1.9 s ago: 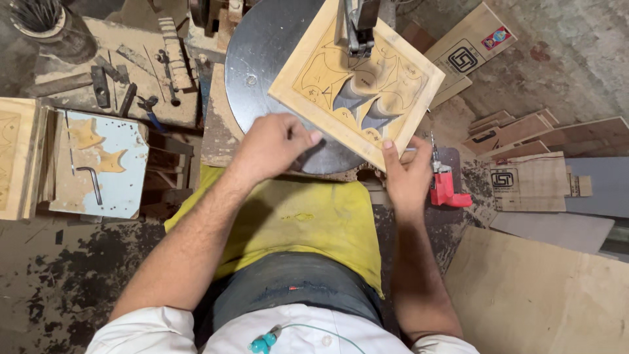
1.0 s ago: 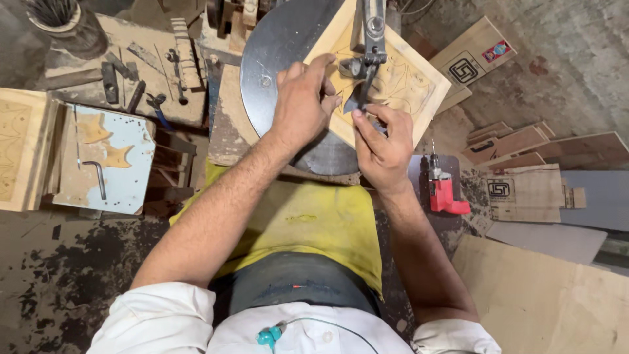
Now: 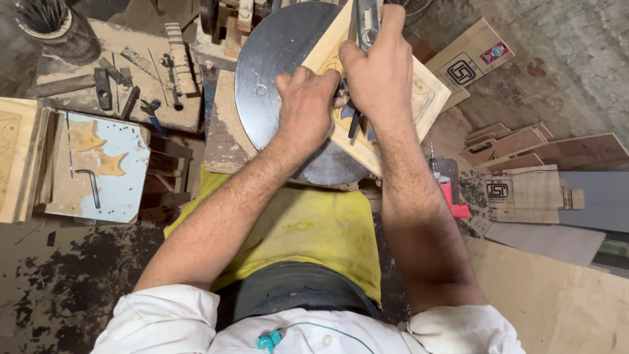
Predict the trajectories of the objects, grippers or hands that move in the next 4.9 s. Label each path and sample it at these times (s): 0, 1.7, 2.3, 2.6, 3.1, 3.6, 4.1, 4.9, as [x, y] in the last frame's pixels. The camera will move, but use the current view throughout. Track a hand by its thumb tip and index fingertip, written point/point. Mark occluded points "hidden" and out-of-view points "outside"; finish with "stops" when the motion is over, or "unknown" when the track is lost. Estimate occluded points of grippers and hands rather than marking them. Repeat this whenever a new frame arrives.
square wooden board with traced pattern and cutouts: [371, 87] [373, 101] [374, 99] [374, 101] [378, 103] [374, 108] [380, 107] [378, 98]
left hand: [341, 94]/[337, 84] [311, 88]/[314, 62] [314, 87]/[316, 53] [314, 88]/[317, 54] [318, 85]/[324, 53] [320, 81]/[328, 51] [322, 83]/[328, 51] [323, 79]/[325, 46]
right hand: [352, 44]/[382, 8] [438, 5]/[441, 5] [401, 127]/[401, 119] [417, 129]/[418, 121] [335, 189]/[367, 153] [336, 181]/[355, 153] [346, 180]/[362, 154] [351, 173]/[365, 146]

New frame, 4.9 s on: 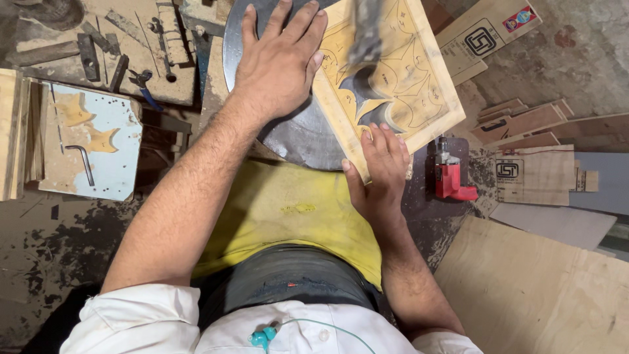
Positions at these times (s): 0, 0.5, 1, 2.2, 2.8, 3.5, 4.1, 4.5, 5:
square wooden board with traced pattern and cutouts: [380, 79] [381, 78] [381, 75] [381, 69] [377, 61] [286, 43] [284, 44] [288, 42] [288, 41]
left hand: [318, 55]/[320, 15] [317, 53]/[320, 12] [318, 52]/[319, 9] [317, 51]/[318, 7] [311, 97]/[298, 50] [323, 142]/[312, 101] [316, 129]/[301, 77] [316, 127]/[304, 75] [316, 125]/[305, 71]
right hand: [348, 163]/[365, 134] [351, 161]/[368, 130] [351, 158]/[368, 128] [352, 156]/[369, 125] [389, 150]/[397, 126] [357, 59]/[346, 21] [356, 57]/[357, 33] [360, 57]/[360, 34] [369, 58]/[361, 37]

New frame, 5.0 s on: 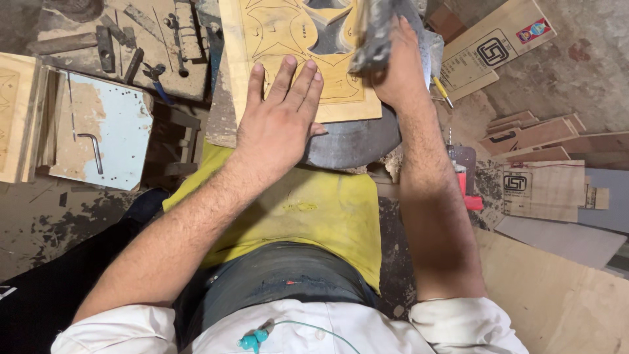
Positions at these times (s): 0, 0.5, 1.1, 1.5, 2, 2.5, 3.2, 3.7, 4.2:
square wooden board with traced pattern and cutouts: [301, 43] [299, 43] [308, 36] [318, 35] [331, 25] [335, 23] [355, 25] [371, 27] [382, 29]
left hand: [324, 129]/[316, 75] [325, 128]/[315, 76] [316, 120]/[318, 67] [309, 109]/[319, 64] [301, 90]/[319, 56] [331, 115]/[306, 52] [327, 109]/[323, 40] [329, 105]/[332, 36] [328, 98]/[341, 30]
right hand: [381, 63]/[374, 42] [370, 60]/[368, 48] [375, 68]/[375, 38] [373, 70]/[378, 38] [380, 77]/[381, 38] [383, 75]/[383, 61] [387, 83]/[397, 49] [387, 88]/[403, 57] [384, 90]/[410, 61]

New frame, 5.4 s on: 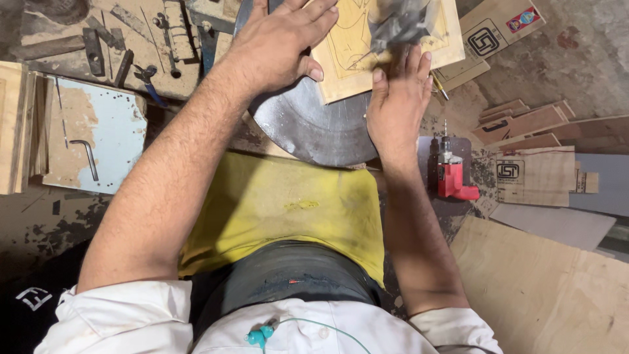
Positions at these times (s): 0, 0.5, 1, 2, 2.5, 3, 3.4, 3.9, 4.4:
square wooden board with traced pattern and cutouts: [375, 12] [377, 12] [348, 11] [262, 71] [259, 64] [258, 63] [257, 67] [256, 70] [258, 75]
left hand: [323, 79]/[336, 11] [321, 81]/[334, 11] [320, 92]/[313, 24] [329, 81]/[343, 47] [333, 65]/[349, 38] [330, 62]/[345, 33] [329, 61]/[342, 30] [326, 55]/[336, 24] [324, 54]/[333, 20]
right hand: [379, 74]/[397, 58] [330, 93]/[390, 63] [336, 100]/[376, 57] [376, 87]/[368, 67] [341, 117]/[383, 82] [339, 114]/[378, 78] [340, 110]/[378, 74] [341, 106]/[377, 66] [344, 103]/[374, 64]

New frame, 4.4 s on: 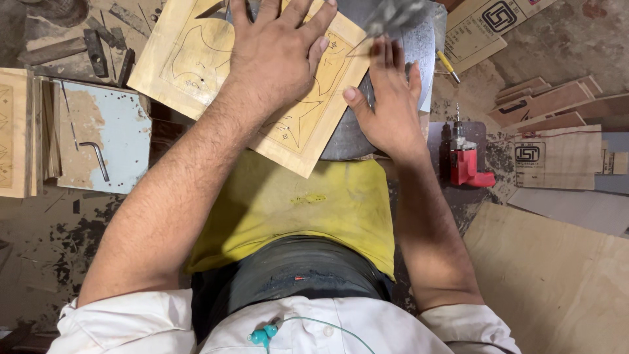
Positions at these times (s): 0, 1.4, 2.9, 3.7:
square wooden board with traced pattern and cutouts: [255, 67] [270, 82] [271, 71] [270, 67]
left hand: [322, 39]/[330, 3] [313, 46]/[311, 1] [313, 29]/outside [320, 25]/outside
right hand: [346, 91]/[377, 48] [359, 72]/[367, 34] [361, 58]/[366, 32] [363, 59]/[370, 33]

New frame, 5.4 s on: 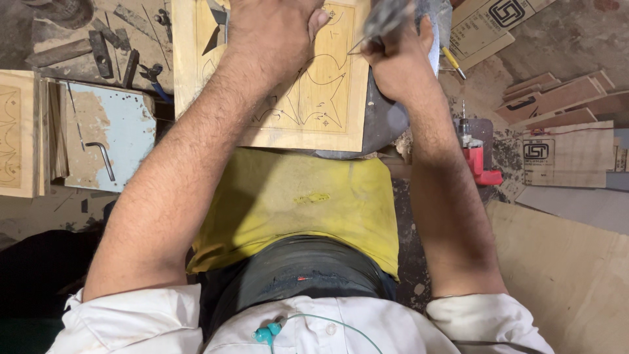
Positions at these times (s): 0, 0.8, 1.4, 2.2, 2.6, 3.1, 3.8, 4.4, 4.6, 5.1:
square wooden board with traced pattern and cutouts: [270, 59] [273, 67] [272, 68] [271, 77] [272, 79] [269, 82] [273, 88] [280, 86] [279, 85] [289, 86]
left hand: [327, 14]/[315, 2] [329, 31]/outside [326, 30]/outside [323, 28]/outside [322, 28]/outside [317, 27]/outside [314, 26]/outside [313, 28]/outside stops
right hand: [367, 49]/[370, 34] [377, 47]/[382, 20] [348, 144]/[374, 89] [355, 140]/[376, 85] [355, 139]/[377, 83] [362, 135]/[378, 81] [371, 130]/[377, 73] [368, 131]/[380, 70] [368, 125]/[380, 67] [373, 121]/[382, 62]

